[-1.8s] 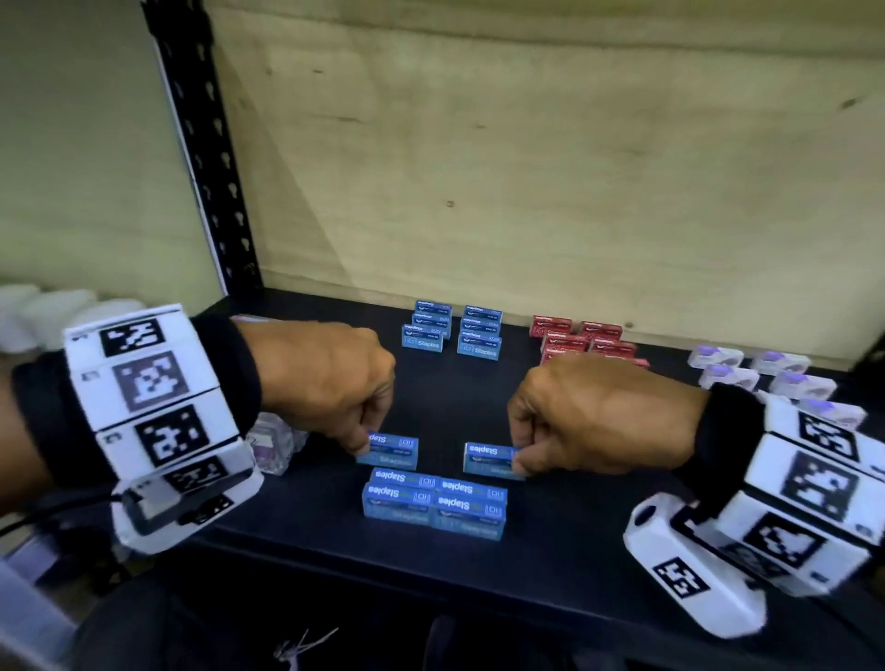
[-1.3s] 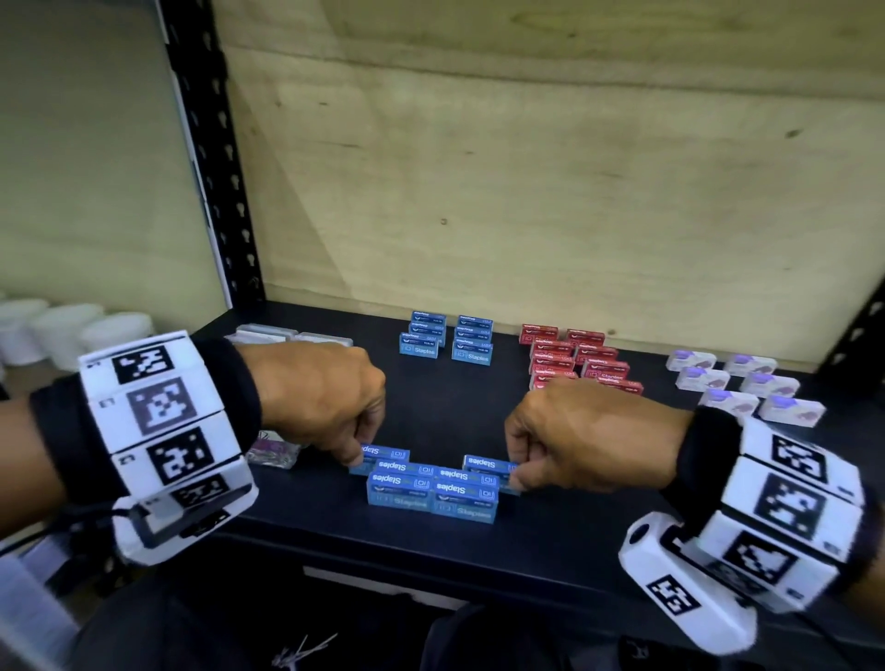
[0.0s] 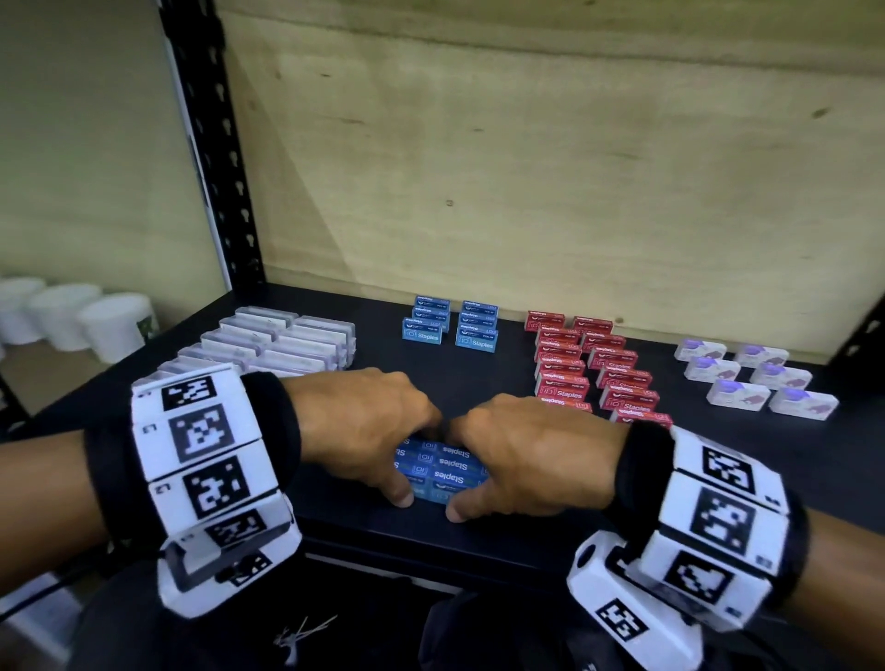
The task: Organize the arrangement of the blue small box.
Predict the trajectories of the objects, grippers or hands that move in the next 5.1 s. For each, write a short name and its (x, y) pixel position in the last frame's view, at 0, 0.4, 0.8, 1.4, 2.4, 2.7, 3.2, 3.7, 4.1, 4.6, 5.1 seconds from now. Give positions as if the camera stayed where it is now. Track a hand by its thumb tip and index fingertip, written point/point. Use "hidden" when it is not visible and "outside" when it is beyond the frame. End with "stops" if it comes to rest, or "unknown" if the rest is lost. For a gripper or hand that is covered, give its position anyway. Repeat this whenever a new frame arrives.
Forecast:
blue staple box: (416, 483) (406, 481) (398, 477) stops
blue staple box: (422, 331) (422, 331) (422, 331) (424, 331) (391, 410) (379, 427) (380, 430) (393, 433) (409, 435) stops
blue staple box: (476, 339) (476, 339) (476, 339) (476, 338) (490, 431) (496, 449) (495, 452) (471, 445) stops
left hand: (420, 503)/(435, 448) (401, 514)/(437, 442) (407, 343)/(418, 303) (411, 321)/(407, 312) (381, 403)/(369, 388) (369, 426)/(363, 409) (377, 413)/(401, 411) (400, 415)/(412, 429) (420, 419)/(431, 430) (423, 354)/(425, 354) (418, 305)/(418, 297)
right hand: (439, 514)/(454, 457) (451, 531)/(462, 459) (493, 378)/(486, 341) (493, 341)/(506, 334) (510, 429)/(525, 418) (515, 456)/(532, 441) (504, 436)/(493, 436) (475, 434)/(477, 444) (465, 431)/(466, 441) (478, 371)/(483, 372) (486, 314)/(498, 305)

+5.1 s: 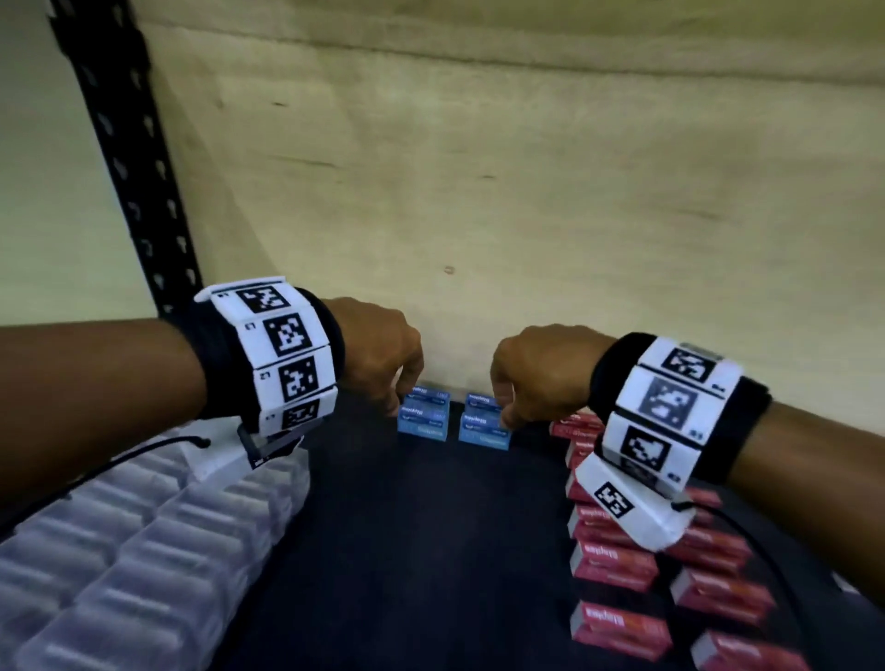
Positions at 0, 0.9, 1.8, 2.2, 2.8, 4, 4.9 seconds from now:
blue staple box: (423, 422) (387, 482) (335, 652) (330, 659) (375, 667) stops
blue staple box: (484, 430) (490, 480) outside outside outside hidden outside
blue staple box: (429, 397) (429, 397) (429, 397) (429, 397) (429, 397) (429, 401) (389, 493)
blue staple box: (481, 404) (481, 404) (481, 404) (481, 404) (481, 404) (486, 408) (487, 504)
left hand: (403, 410)/(405, 394) (370, 481)/(365, 464) (312, 668)/(311, 643) (341, 654)/(341, 654) (405, 663)/(415, 664) (421, 399)/(431, 374) (382, 481)/(388, 473)
right hand: (497, 425)/(513, 407) (502, 501)/(520, 470) outside outside outside (494, 415)/(513, 400) (502, 520)/(511, 496)

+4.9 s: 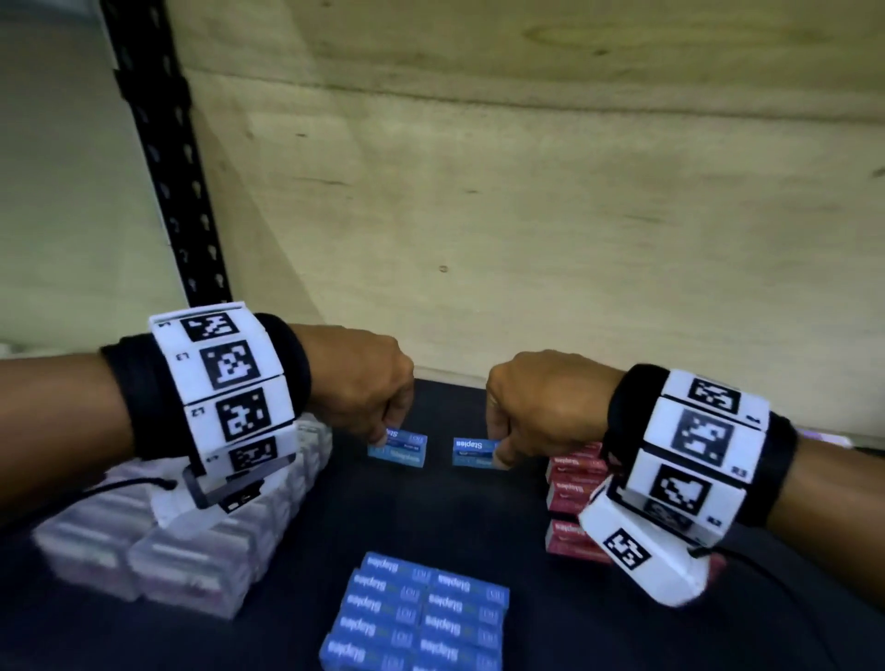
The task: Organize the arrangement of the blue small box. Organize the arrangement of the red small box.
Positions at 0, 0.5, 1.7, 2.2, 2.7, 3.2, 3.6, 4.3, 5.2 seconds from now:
blue staple box: (366, 656) (366, 656) (366, 656) (371, 662) (348, 602) (335, 601) stops
blue staple box: (456, 667) (456, 667) (456, 667) outside (400, 608) (409, 617) stops
blue staple box: (375, 631) (375, 631) (375, 631) (375, 632) (347, 577) stops
blue staple box: (459, 652) (459, 652) (459, 652) (454, 653) (413, 583) (411, 576) stops
blue staple box: (382, 609) (382, 609) (382, 609) (382, 608) (355, 555) (349, 545) stops
blue staple box: (462, 628) (462, 628) (462, 628) (459, 627) (423, 562) (412, 549) stops
blue staple box: (389, 588) (389, 588) (389, 588) (387, 587) (361, 535) (353, 526) stops
blue staple box: (465, 607) (465, 607) (465, 607) (460, 614) (424, 554) hidden hidden (430, 564) (430, 564)
blue staple box: (396, 569) (396, 569) (396, 569) (391, 575) (363, 528) hidden hidden (371, 546) (371, 546)
blue staple box: (470, 588) (470, 588) (470, 588) (462, 601) (423, 543) (436, 552) stops
blue staple box: (398, 447) (361, 542) (397, 568) (394, 571) (365, 521) hidden hidden (375, 534) (375, 534)
blue staple box: (477, 452) (488, 572) (460, 575) (458, 590) (421, 527) (437, 534) stops
red staple box: (575, 541) (575, 541) (575, 541) (575, 541) (575, 541) (575, 541) (587, 545) outside outside
red staple box: hidden hidden hidden hidden hidden hidden (670, 553) outside outside
left hand: (393, 436)/(397, 431) (356, 529)/(362, 519) (410, 547)/(419, 543) outside/(409, 534) (336, 627)/(381, 495) (490, 609)/(490, 474) (590, 567)/(570, 516) outside outside
right hand: (489, 462)/(496, 447) (504, 577)/(520, 558) (464, 562)/(476, 571) outside/(481, 575) (406, 648)/(440, 520) (548, 641)/(544, 500) (705, 578)/(702, 542) outside outside

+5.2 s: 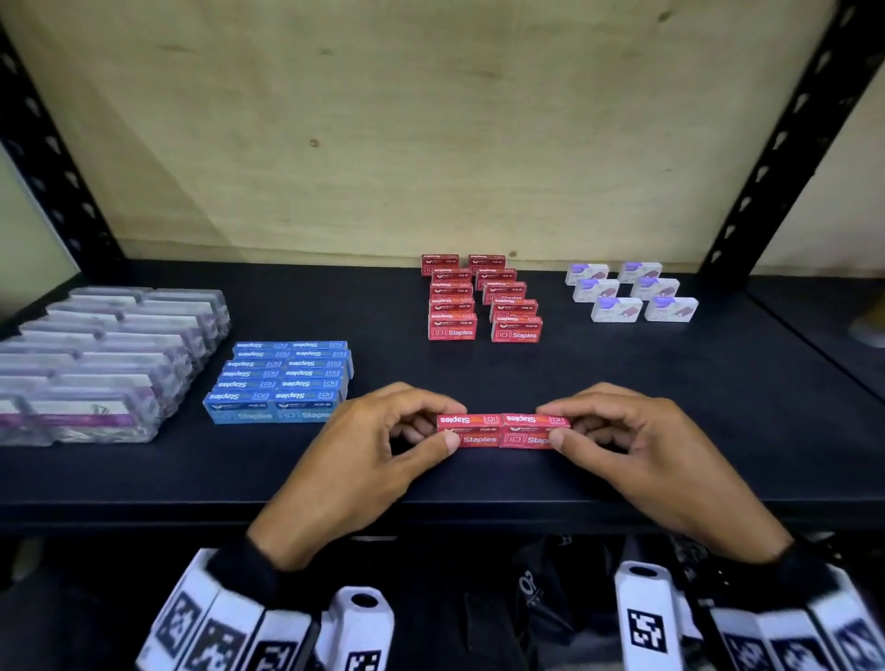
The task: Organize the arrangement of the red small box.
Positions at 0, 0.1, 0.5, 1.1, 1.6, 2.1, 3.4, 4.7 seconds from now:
red staple box: (452, 327) (452, 327) (452, 327) (452, 327) (452, 327) (455, 325) (433, 416) (467, 411)
red staple box: (516, 329) (516, 329) (516, 329) (516, 329) (516, 329) (514, 331) (558, 418) (532, 413)
left hand: (459, 441)/(471, 418) (457, 442)/(469, 418) (461, 442)/(471, 419) (458, 428)/(449, 373) (444, 311)/(440, 292) (443, 322)/(440, 308) (427, 430)/(429, 408) (458, 330)/(453, 299)
right hand: (553, 443)/(538, 422) (553, 443)/(538, 422) (553, 445)/(535, 424) (587, 442)/(559, 397) (548, 306)/(545, 297) (527, 326)/(533, 318) (568, 423)/(576, 412) (533, 327)/(526, 305)

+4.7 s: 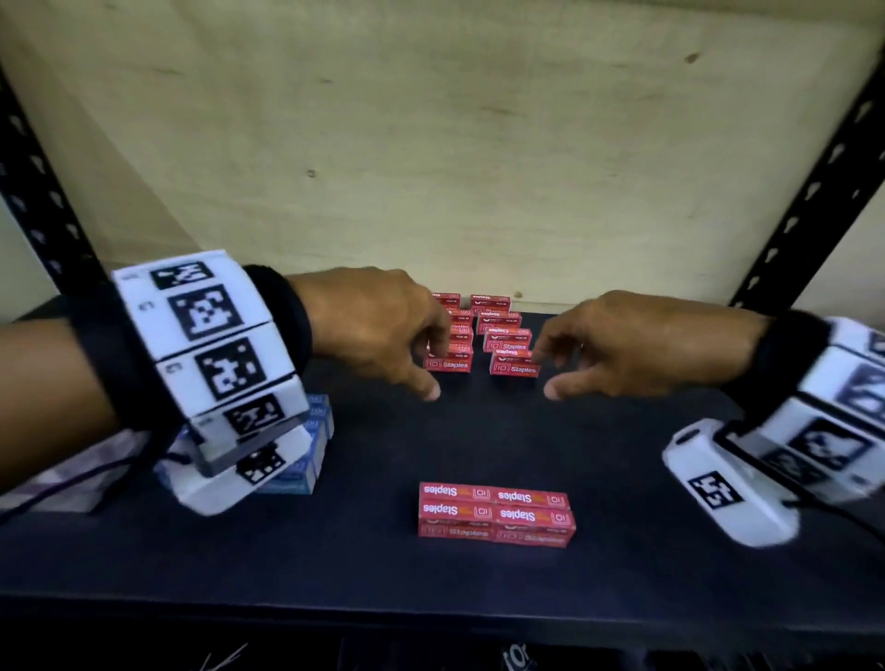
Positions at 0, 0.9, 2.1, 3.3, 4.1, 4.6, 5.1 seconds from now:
red staple box: (448, 361) (439, 387) (461, 477) stops
red staple box: (514, 364) (524, 391) (526, 482) stops
red staple box: (458, 338) (458, 338) (458, 338) (450, 341) (432, 463) (440, 464) (454, 461)
red staple box: (506, 340) (506, 340) (506, 340) (506, 342) (546, 468) (526, 466) (524, 466)
left hand: (451, 393)/(449, 354) (432, 380)/(427, 370) (468, 459)/(467, 466) (437, 331)/(440, 326) (427, 469)/(422, 455) (442, 446)/(452, 454) (470, 394)/(462, 390)
right hand: (537, 393)/(529, 363) (537, 391)/(546, 391) (542, 465)/(546, 484) (519, 341)/(524, 339) (561, 475)/(564, 471) (545, 454)/(549, 473) (525, 391)/(534, 393)

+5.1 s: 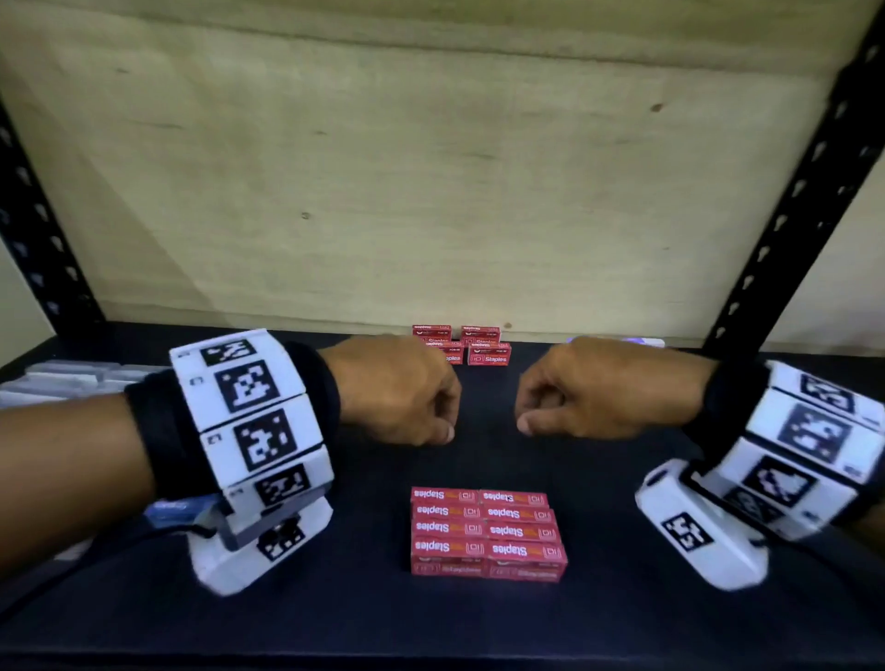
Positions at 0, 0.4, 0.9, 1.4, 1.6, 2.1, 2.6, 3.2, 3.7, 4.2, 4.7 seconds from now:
red staple box: (445, 353) (445, 353) (440, 360) (418, 470) (417, 484) (449, 482) stops
red staple box: (488, 354) (488, 354) (498, 361) (527, 470) (535, 484) (510, 484) stops
red staple box: (431, 333) (431, 333) (431, 333) (431, 333) (431, 333) (431, 333) (431, 333) (432, 336) (428, 419) (421, 471) (448, 469)
red staple box: (480, 335) (480, 335) (480, 335) (480, 335) (480, 335) (480, 335) (480, 335) (480, 338) (508, 412) (527, 472) (509, 471)
left hand: (460, 427)/(453, 423) (441, 344)/(439, 326) (427, 350)/(422, 344) (421, 464)/(412, 453) (420, 490)/(409, 479) (446, 466)/(446, 474) (443, 345)/(438, 331) (429, 330)/(429, 323) (429, 415)/(424, 412) (416, 473)/(423, 472) (447, 461)/(455, 468)
right hand: (514, 423)/(524, 424) (503, 343)/(503, 335) (509, 360)/(512, 355) (539, 468)/(541, 460) (546, 490)/(547, 484) (524, 475)/(528, 491) (503, 343)/(509, 339) (497, 332)/(494, 324) (517, 411)/(523, 406) (538, 467)/(540, 471) (523, 459)/(520, 471)

